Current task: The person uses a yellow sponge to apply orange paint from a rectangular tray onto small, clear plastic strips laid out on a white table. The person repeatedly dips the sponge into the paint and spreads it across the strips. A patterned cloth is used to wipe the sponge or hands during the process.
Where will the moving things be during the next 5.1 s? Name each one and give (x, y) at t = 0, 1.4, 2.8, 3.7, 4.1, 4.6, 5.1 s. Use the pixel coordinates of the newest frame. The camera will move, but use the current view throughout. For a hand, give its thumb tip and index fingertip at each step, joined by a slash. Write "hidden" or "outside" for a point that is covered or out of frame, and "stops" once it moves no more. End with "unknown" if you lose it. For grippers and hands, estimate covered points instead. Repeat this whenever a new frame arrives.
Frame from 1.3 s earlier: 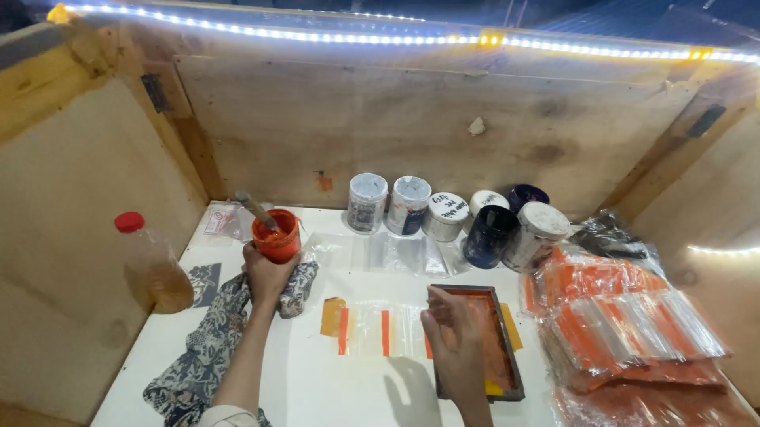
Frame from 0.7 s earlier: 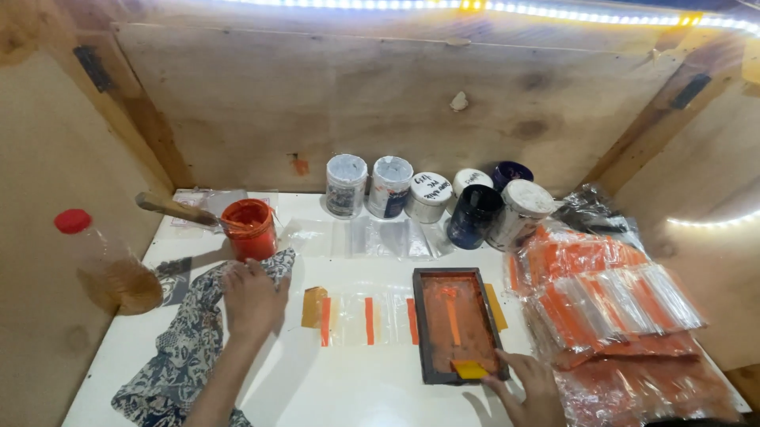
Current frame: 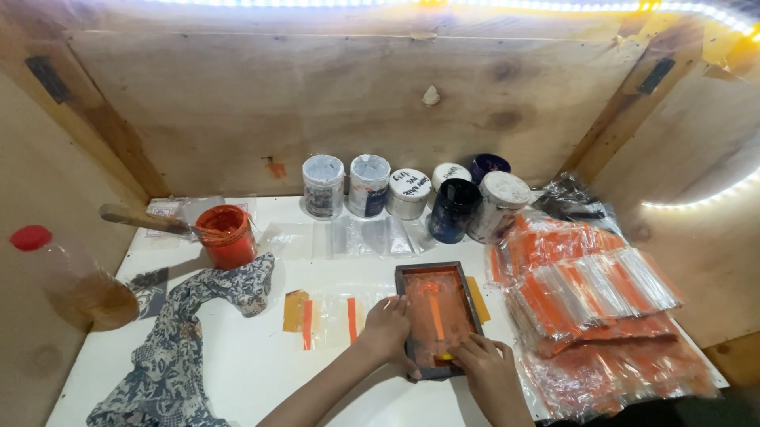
yellow sponge squeegee: (446, 355) (439, 350) (425, 295) (438, 318) (439, 346) (424, 282) (434, 328)
left hand: (419, 382)/(409, 308) (419, 386)/(411, 314) (416, 386)/(410, 317) (420, 383)/(413, 314) (416, 384)/(419, 339) (417, 357)/(412, 318) (420, 386)/(415, 318)
right hand: (464, 365)/(450, 354) (466, 366)/(443, 352) (439, 303)/(432, 297) (450, 329)/(447, 311) (455, 359)/(447, 347) (439, 297)/(429, 280) (454, 344)/(443, 330)

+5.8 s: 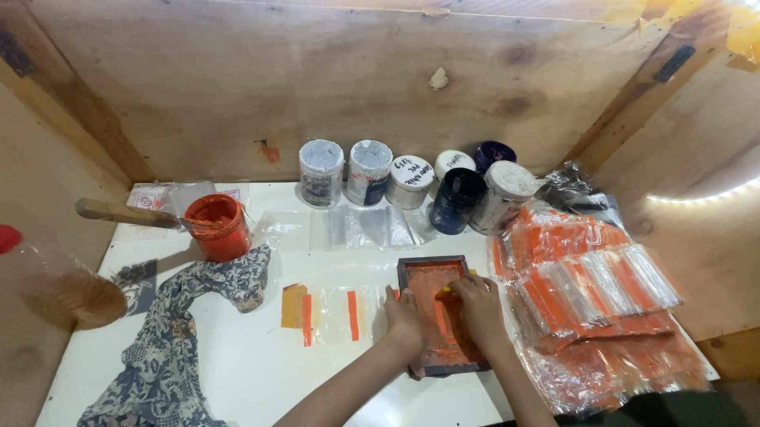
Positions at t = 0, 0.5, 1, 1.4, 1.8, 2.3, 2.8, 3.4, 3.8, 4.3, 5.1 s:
yellow sponge squeegee: (445, 291) (442, 337) (434, 310) (446, 281) (434, 278) (433, 299) (441, 340) (435, 299) (445, 346) (446, 284) (436, 286)
left hand: (426, 385)/(424, 320) (425, 384)/(422, 326) (428, 380)/(421, 305) (426, 385)/(423, 314) (425, 384)/(422, 313) (427, 382)/(422, 311) (427, 374)/(420, 320) (425, 375)/(419, 307) (428, 384)/(418, 309) (402, 352)/(417, 310) (405, 326)/(419, 299)
right hand: (453, 298)/(449, 290) (450, 353)/(446, 339) (449, 322)/(437, 309) (456, 292)/(454, 280) (454, 286)/(436, 274) (447, 304)/(435, 300) (451, 354)/(442, 346) (441, 306)/(439, 299) (462, 353)/(449, 344) (450, 286)/(447, 279) (449, 291)/(445, 285)

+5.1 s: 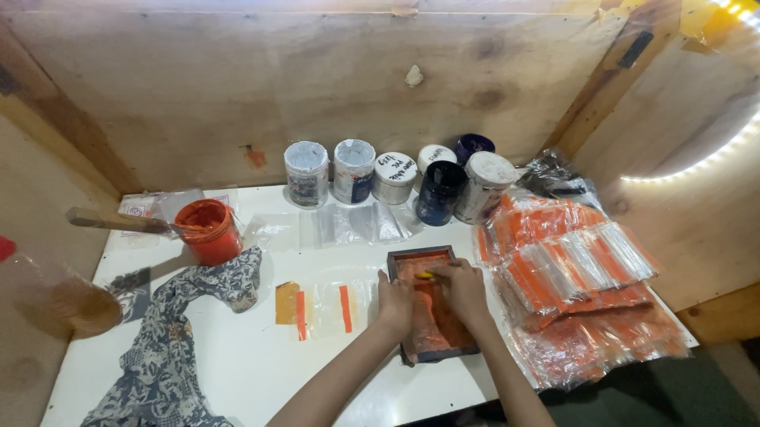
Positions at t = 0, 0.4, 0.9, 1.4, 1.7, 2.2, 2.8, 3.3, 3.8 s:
yellow sponge squeegee: (424, 275) (425, 325) (430, 266) (413, 290) (428, 325) (422, 268) (431, 341) stops
left hand: (395, 315)/(407, 288) (396, 323)/(403, 288) (396, 333)/(403, 298) (396, 336)/(405, 295) (406, 333)/(404, 297) (407, 332)/(405, 296) (419, 364)/(410, 290) (409, 352)/(382, 314) (406, 351)/(377, 319)
right hand: (437, 279)/(432, 274) (443, 329)/(428, 325) (443, 273)/(434, 265) (427, 294)/(414, 288) (436, 335)/(427, 329) (427, 278)/(424, 261) (453, 347)/(436, 336) (433, 367)/(437, 340) (416, 359)/(424, 345)

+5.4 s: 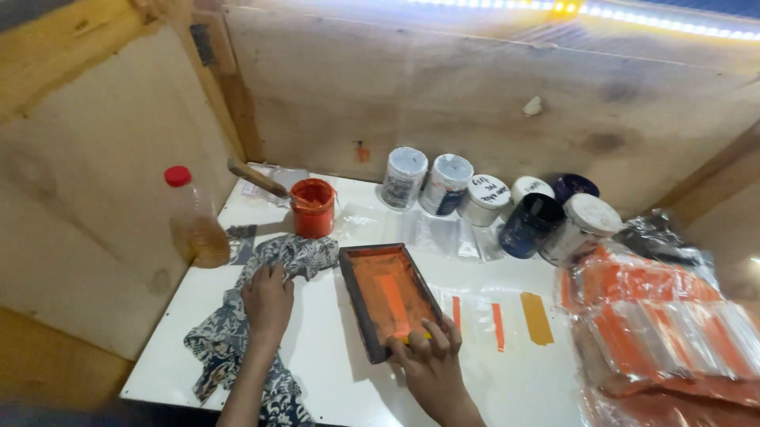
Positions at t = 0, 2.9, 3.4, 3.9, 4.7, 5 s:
rectangular dark-framed paint tray (printing screen): (391, 300) (265, 279) stops
yellow sponge squeegee: (412, 338) hidden (292, 294) (347, 334) (375, 325) (371, 332)
patterned cloth: (241, 326) hidden hidden (398, 402) (384, 364) (384, 373)
left hand: (285, 282)/(283, 276) (270, 297)/(246, 293) (291, 300)/(292, 279) (329, 337)/(355, 315) (368, 364)/(375, 323) (375, 369)/(367, 322)

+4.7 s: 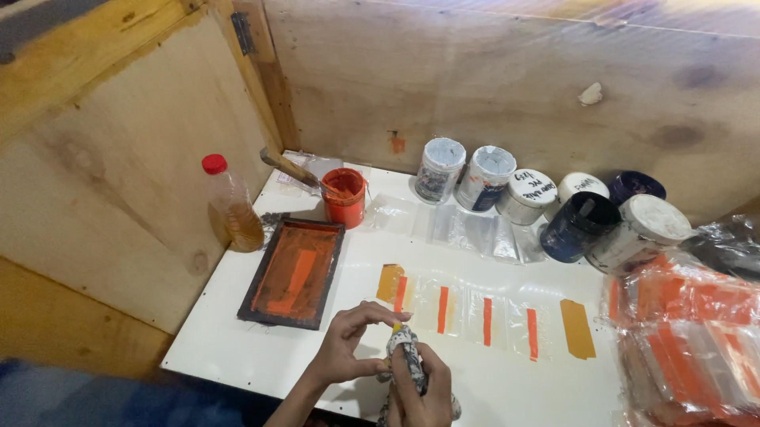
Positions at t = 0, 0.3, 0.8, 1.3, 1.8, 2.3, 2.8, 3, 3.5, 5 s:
yellow sponge squeegee: (397, 331) (393, 337) (374, 342) (365, 344) (285, 279) (267, 312) stops
patterned cloth: (406, 368) (406, 376) (402, 393) (397, 385) (416, 393) (408, 391) (401, 386) (409, 380) (408, 379) (497, 395)
left hand: (389, 368)/(399, 325) (396, 374)/(391, 324) (362, 363)/(368, 317) (356, 366)/(363, 323) (294, 287)/(276, 264) (279, 326)/(251, 315) (385, 358)/(389, 351) (398, 367)/(402, 344) (420, 378)/(410, 333) (474, 392)/(484, 365)
right hand: (396, 380)/(390, 348) (402, 385)/(396, 357) (390, 410)/(396, 383) (391, 390)/(370, 370) (430, 386)/(410, 366) (419, 386)/(405, 365) (397, 404)/(393, 380) (398, 362)/(411, 375) (417, 381)/(415, 361) (499, 384)/(511, 359)

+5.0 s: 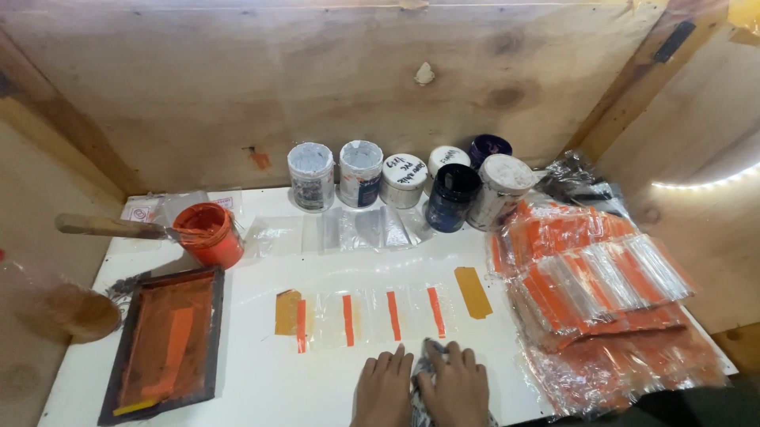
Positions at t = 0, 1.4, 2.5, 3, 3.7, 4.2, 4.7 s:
patterned cloth: (425, 382) (449, 387) (420, 378) (432, 394) (424, 382) (423, 377) (426, 406)
left hand: (406, 386)/(409, 356) (389, 391)/(401, 360) (405, 291)/(384, 277) (406, 290)/(384, 278) (400, 289)/(388, 274) (401, 292)/(388, 275) (409, 273)/(378, 269)
right hand: (424, 371)/(429, 342) (463, 349)/(469, 331) (405, 326)/(399, 319) (414, 355)/(403, 336) (397, 324)/(408, 317) (396, 320)/(399, 308) (427, 393)/(421, 356)

